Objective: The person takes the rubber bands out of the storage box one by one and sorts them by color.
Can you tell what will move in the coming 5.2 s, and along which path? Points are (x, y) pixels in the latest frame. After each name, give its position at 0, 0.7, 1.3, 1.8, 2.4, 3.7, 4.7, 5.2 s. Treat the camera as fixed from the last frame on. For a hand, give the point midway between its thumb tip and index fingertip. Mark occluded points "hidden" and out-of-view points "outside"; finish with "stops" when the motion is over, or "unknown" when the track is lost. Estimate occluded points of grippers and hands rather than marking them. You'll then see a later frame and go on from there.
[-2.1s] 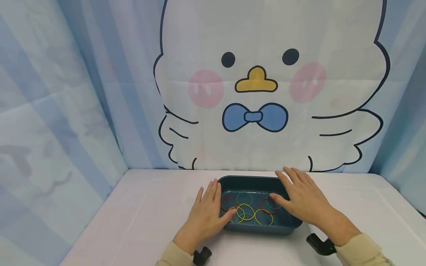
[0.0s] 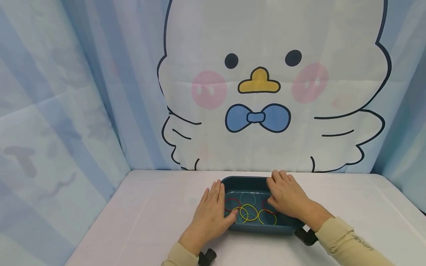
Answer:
red rubber band: (270, 206) (270, 206) (270, 206) (270, 206) (269, 205) (274, 202) (291, 191) (308, 190)
right hand: (272, 192) (270, 198) (270, 198) (269, 197) (268, 198) (277, 192) (298, 184) (315, 183)

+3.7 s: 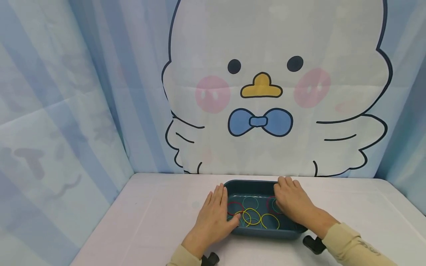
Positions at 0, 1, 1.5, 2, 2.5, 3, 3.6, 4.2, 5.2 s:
red rubber band: (277, 205) (294, 195) (311, 193) (316, 200) (317, 203) stops
right hand: (279, 196) (300, 188) (317, 187) (323, 193) (321, 196) (321, 197) (317, 191) (304, 187) (288, 197)

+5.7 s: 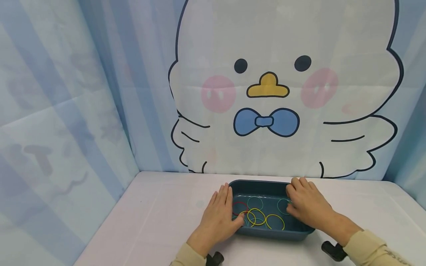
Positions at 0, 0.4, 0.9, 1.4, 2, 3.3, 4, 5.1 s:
green rubber band: (285, 207) (285, 207) (285, 207) (285, 207) (285, 207) (283, 203) (284, 198) (295, 194)
right hand: (290, 201) (289, 202) (288, 205) (286, 208) (287, 209) (284, 203) (289, 197) (303, 192)

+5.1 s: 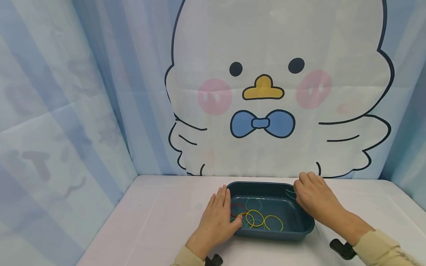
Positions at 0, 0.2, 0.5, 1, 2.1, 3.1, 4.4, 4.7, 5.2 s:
green rubber band: (292, 194) (297, 196) (302, 192) (320, 192) (344, 206) (345, 219) hidden hidden (345, 219)
right hand: (299, 192) (303, 190) (312, 188) (329, 188) (352, 205) (352, 219) (314, 196) (305, 197) (292, 198)

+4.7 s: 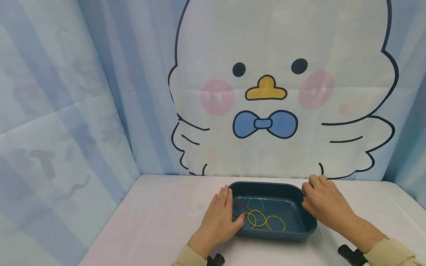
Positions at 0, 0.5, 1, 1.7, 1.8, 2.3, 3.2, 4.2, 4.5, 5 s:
yellow rubber band: (276, 224) (276, 224) (276, 224) (276, 224) (276, 224) (276, 224) (276, 221) (282, 206) (287, 203) (300, 200)
right hand: (307, 197) (294, 199) (287, 200) (280, 208) (280, 209) (280, 215) (281, 211) (288, 198) (293, 195) (305, 192)

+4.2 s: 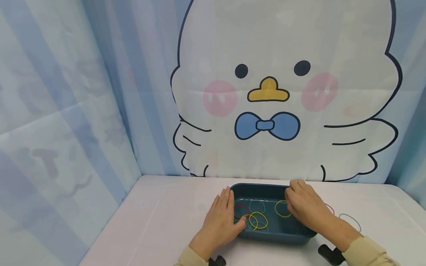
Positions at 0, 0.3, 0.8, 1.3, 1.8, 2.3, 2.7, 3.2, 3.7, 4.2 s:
yellow rubber band: (284, 208) (289, 205) (303, 202) (318, 205) (332, 218) (336, 235) (334, 240) stops
right hand: (290, 200) (295, 197) (308, 195) (327, 199) (340, 209) (343, 226) (341, 231) (334, 223) (334, 217) (323, 208)

